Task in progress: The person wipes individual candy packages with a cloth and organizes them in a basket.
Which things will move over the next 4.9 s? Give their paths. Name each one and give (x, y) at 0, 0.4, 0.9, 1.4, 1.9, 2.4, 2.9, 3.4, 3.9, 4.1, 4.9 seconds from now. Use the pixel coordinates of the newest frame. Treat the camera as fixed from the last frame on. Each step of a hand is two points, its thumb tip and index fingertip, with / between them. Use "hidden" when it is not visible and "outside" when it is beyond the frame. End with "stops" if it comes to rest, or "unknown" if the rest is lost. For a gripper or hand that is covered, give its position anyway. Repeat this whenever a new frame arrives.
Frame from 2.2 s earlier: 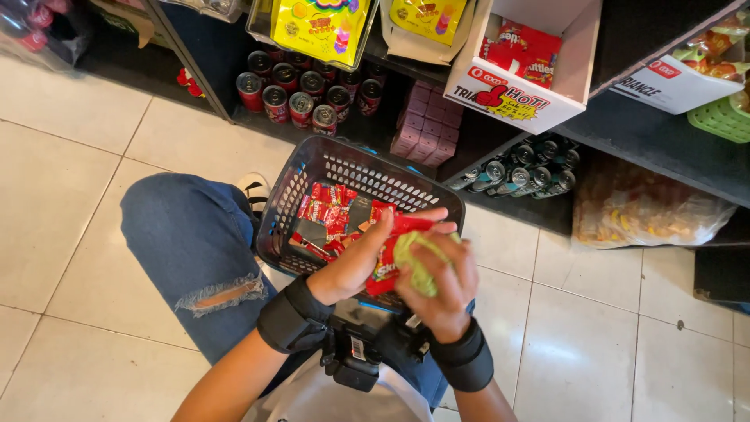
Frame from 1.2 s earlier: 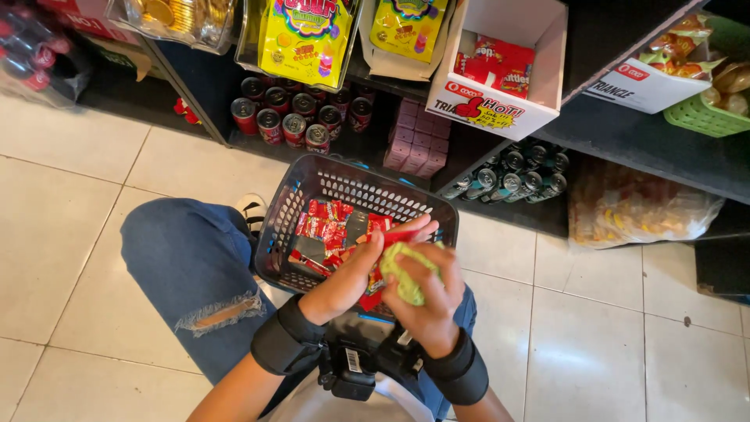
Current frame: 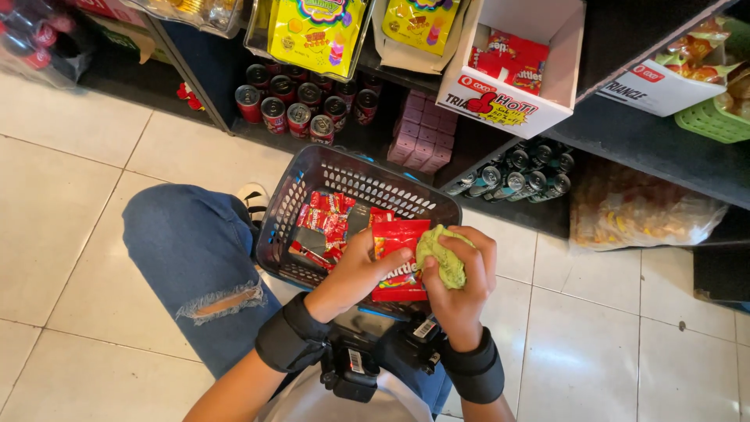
green cleaning cloth: (442, 254) (427, 273) (416, 278) (431, 254) (440, 246) (453, 238) (581, 45) (558, 38) (397, 218) (374, 260) (373, 273)
red Skittles packet: (400, 260) (382, 241) (397, 251) (406, 244) (407, 242) (437, 209) hidden hidden hidden (532, 95) (532, 95)
left hand: (408, 250)/(414, 236) (390, 226)/(381, 211) (398, 225)/(397, 218) (389, 239)/(417, 233) (391, 244)/(423, 226) (428, 234)/(436, 207) (533, 43)/(551, 10) (515, 59)/(519, 27) (388, 235)/(385, 216) (366, 272)/(362, 258) (365, 284)/(362, 271)
right hand: (431, 257)/(443, 239) (415, 275)/(425, 258) (400, 282)/(417, 262) (411, 253)/(432, 242) (420, 244)/(440, 232) (434, 242)/(454, 217) (547, 58)/(590, 13) (539, 53)/(569, 4) (389, 229)/(396, 204) (365, 271)/(369, 247) (362, 285)/(368, 265)

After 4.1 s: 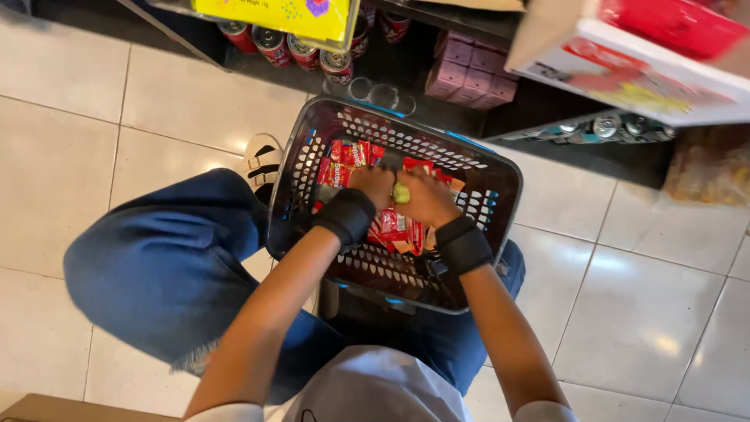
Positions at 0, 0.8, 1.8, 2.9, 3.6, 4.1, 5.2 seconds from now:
green cleaning cloth: (402, 192) (400, 204) (490, 261) (507, 253) (470, 268) (460, 273) (463, 303)
red Skittles packet: hidden hidden (431, 229) (442, 243) (439, 216) (442, 221) (416, 239)
left hand: (392, 201)/(388, 184) (392, 211)/(388, 196) (432, 221)/(458, 204) (429, 250)/(456, 212) (425, 220)/(449, 187) (425, 215)/(454, 188) (400, 191)/(405, 179)
right hand: (390, 206)/(395, 176) (388, 218)/(395, 194) (468, 255)/(495, 239) (481, 251)/(502, 238) (445, 268)/(464, 254) (434, 271)/(452, 257) (441, 298)/(465, 286)

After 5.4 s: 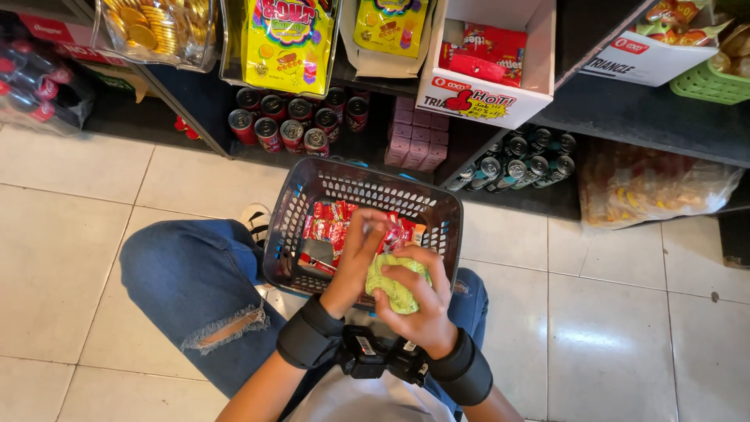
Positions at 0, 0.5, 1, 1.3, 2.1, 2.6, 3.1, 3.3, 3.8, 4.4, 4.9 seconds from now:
green cleaning cloth: (395, 281) (412, 254) (408, 260) (421, 248) (392, 265) (405, 250) (412, 248) (413, 244) (455, 212) outside (545, 36)
red Skittles packet: (382, 250) (397, 245) (400, 235) (392, 256) (397, 232) (394, 235) (381, 252) (380, 239) (429, 184) outside (506, 24)
left hand: (381, 226)/(386, 222) (381, 234)/(403, 227) (378, 230)/(404, 221) (388, 239)/(406, 230) (369, 224)/(395, 220) (373, 227)/(403, 225) (396, 247)/(402, 229) (393, 236)/(400, 221) (437, 185)/(435, 174) outside (508, 39)/outside
right hand: (379, 287)/(387, 267) (397, 260)/(405, 243) (393, 263)/(398, 247) (403, 251)/(412, 235) (379, 268)/(383, 254) (388, 256)/(395, 240) (393, 252)/(402, 232) (397, 253)/(405, 229) (440, 210)/(454, 186) (542, 13)/outside (523, 46)/(543, 10)

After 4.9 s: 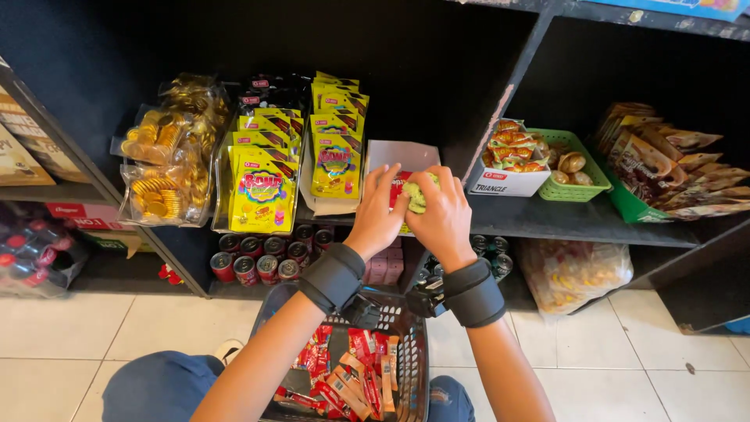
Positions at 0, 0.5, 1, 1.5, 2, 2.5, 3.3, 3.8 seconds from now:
green cleaning cloth: (418, 192) (381, 296) (346, 378) (362, 394) (366, 351) (379, 339) (367, 358) (395, 348)
red Skittles packet: (400, 188) (384, 223) stops
red Skittles packet: hidden hidden hidden hidden (350, 337) (351, 322) (357, 325) (371, 332)
left hand: (404, 195)/(396, 166) (374, 292)/(364, 284) (340, 373)/(333, 371) (339, 377)/(333, 378) (351, 341)/(356, 333) (353, 336)/(362, 306) (340, 334)/(358, 311) (364, 346)/(378, 323)
right hand: (409, 198)/(411, 180) (372, 301)/(370, 280) (337, 388)/(343, 369) (351, 404)/(358, 390) (356, 360)/(356, 340) (366, 339)/(370, 324) (357, 366)/(359, 348) (381, 357)/(384, 340)

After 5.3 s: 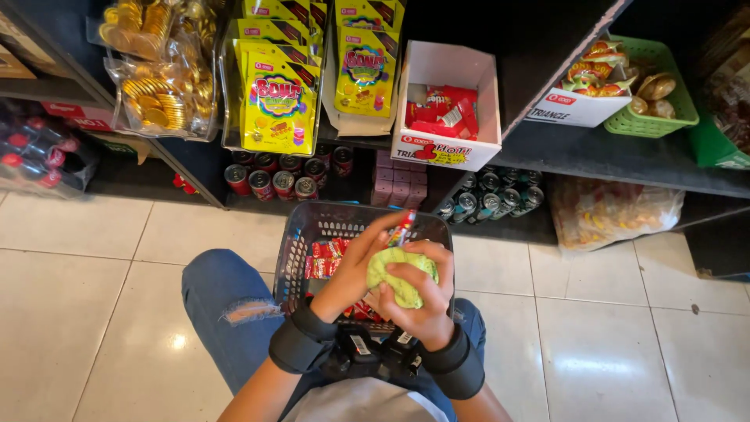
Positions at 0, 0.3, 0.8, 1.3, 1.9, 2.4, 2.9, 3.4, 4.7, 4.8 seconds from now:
green cleaning cloth: (401, 274) (413, 261) (419, 252) (442, 237) (424, 253) (473, 190) (507, 86) (477, 155) (350, 307) (348, 310)
red Skittles packet: (401, 234) (410, 235) (406, 232) (395, 240) (398, 232) (434, 163) (476, 79) (432, 156) stops
left hand: (386, 233)/(408, 215) (380, 240)/(418, 226) (388, 244)/(413, 222) (398, 241)/(418, 227) (392, 230)/(417, 221) (421, 163)/(418, 152) (455, 81)/(451, 34) (453, 149)/(454, 136) (342, 304)/(340, 295) (340, 307)/(339, 297)
right hand: (384, 281)/(394, 265) (397, 267)/(406, 252) (403, 257)/(413, 243) (423, 243)/(436, 229) (417, 257)/(428, 230) (462, 191)/(482, 169) (493, 91)/(518, 68) (464, 156)/(480, 134) (344, 317)/(344, 299) (343, 316)/(342, 299)

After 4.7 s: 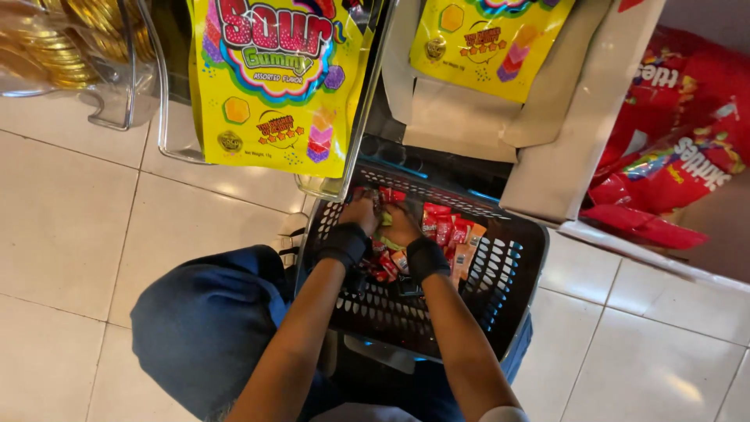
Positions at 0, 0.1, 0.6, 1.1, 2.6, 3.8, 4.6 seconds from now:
green cleaning cloth: (386, 218) (383, 219) (382, 226) (404, 227) (462, 403) (453, 387) (428, 399)
red Skittles packet: hidden hidden hidden (390, 202) (411, 331) (409, 304) (421, 357)
left hand: (377, 214)/(375, 200) (374, 215)/(373, 200) (372, 207)/(368, 201) (389, 213)/(382, 193) (425, 361)/(439, 313) (404, 334)/(413, 289) (402, 383)/(444, 332)
right hand: (378, 229)/(379, 207) (376, 225)/(377, 204) (375, 234)/(377, 210) (398, 236)/(399, 206) (426, 382)/(442, 401) (419, 372)/(436, 386) (403, 383)/(413, 398)

